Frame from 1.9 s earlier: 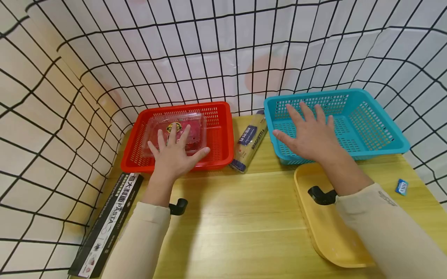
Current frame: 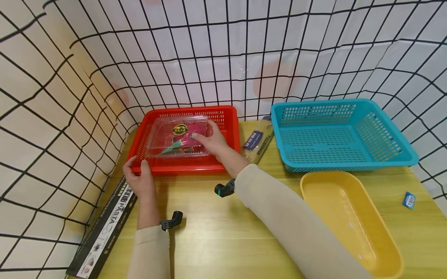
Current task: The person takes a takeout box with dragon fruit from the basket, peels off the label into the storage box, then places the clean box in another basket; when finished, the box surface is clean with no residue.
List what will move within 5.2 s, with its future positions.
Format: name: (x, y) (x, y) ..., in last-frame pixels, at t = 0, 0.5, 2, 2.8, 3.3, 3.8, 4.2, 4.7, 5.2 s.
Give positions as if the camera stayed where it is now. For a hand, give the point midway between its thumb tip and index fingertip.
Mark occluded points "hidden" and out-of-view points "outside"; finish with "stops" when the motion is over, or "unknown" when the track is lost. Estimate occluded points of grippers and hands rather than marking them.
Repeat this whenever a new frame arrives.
clear plastic box with dragon fruit: (179, 137) (179, 137) (185, 127) (197, 128) (210, 135) (229, 160) (239, 200) (248, 212) (251, 213)
round black and yellow sticker label: (180, 129) (179, 130) (183, 119) (195, 120) (215, 126) (238, 155) (243, 192) (249, 205) (251, 205)
right hand: (205, 127) (206, 131) (213, 118) (230, 114) (254, 129) (276, 161) (284, 192) (286, 203) (288, 204)

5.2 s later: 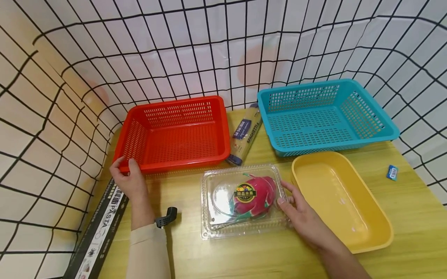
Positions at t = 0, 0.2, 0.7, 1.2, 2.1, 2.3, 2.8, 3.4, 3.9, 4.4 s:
round black and yellow sticker label: (245, 193) (246, 191) (245, 192) (245, 192) (245, 192) (245, 192) (244, 192) (245, 192) (246, 193) (248, 179)
left hand: (131, 157) (130, 158) (126, 151) (193, 165) (223, 183) stops
right hand: (281, 188) (283, 188) (284, 164) (252, 175) (246, 186) (245, 186) (246, 185) (249, 185) (250, 184) (256, 172)

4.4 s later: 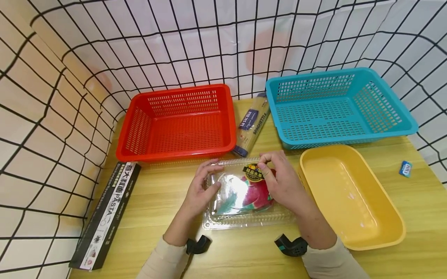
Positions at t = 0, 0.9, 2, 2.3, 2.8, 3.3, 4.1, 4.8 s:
round black and yellow sticker label: (254, 172) (300, 161) (329, 179) (330, 187) stops
right hand: (262, 165) (309, 160) (338, 171) (343, 168) (353, 134) (342, 140) (337, 142) (337, 141)

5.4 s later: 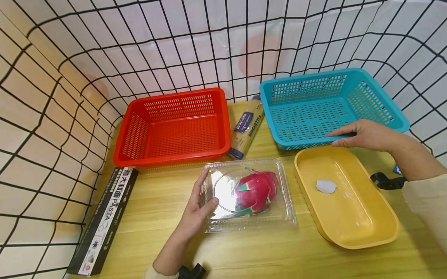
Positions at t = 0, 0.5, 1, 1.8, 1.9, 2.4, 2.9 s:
clear plastic box with dragon fruit: (248, 195) (246, 194) (247, 181) (303, 111) (308, 106) (321, 90) (322, 95)
left hand: (216, 183) (215, 184) (207, 170) (256, 106) (262, 99) (283, 81) (296, 82)

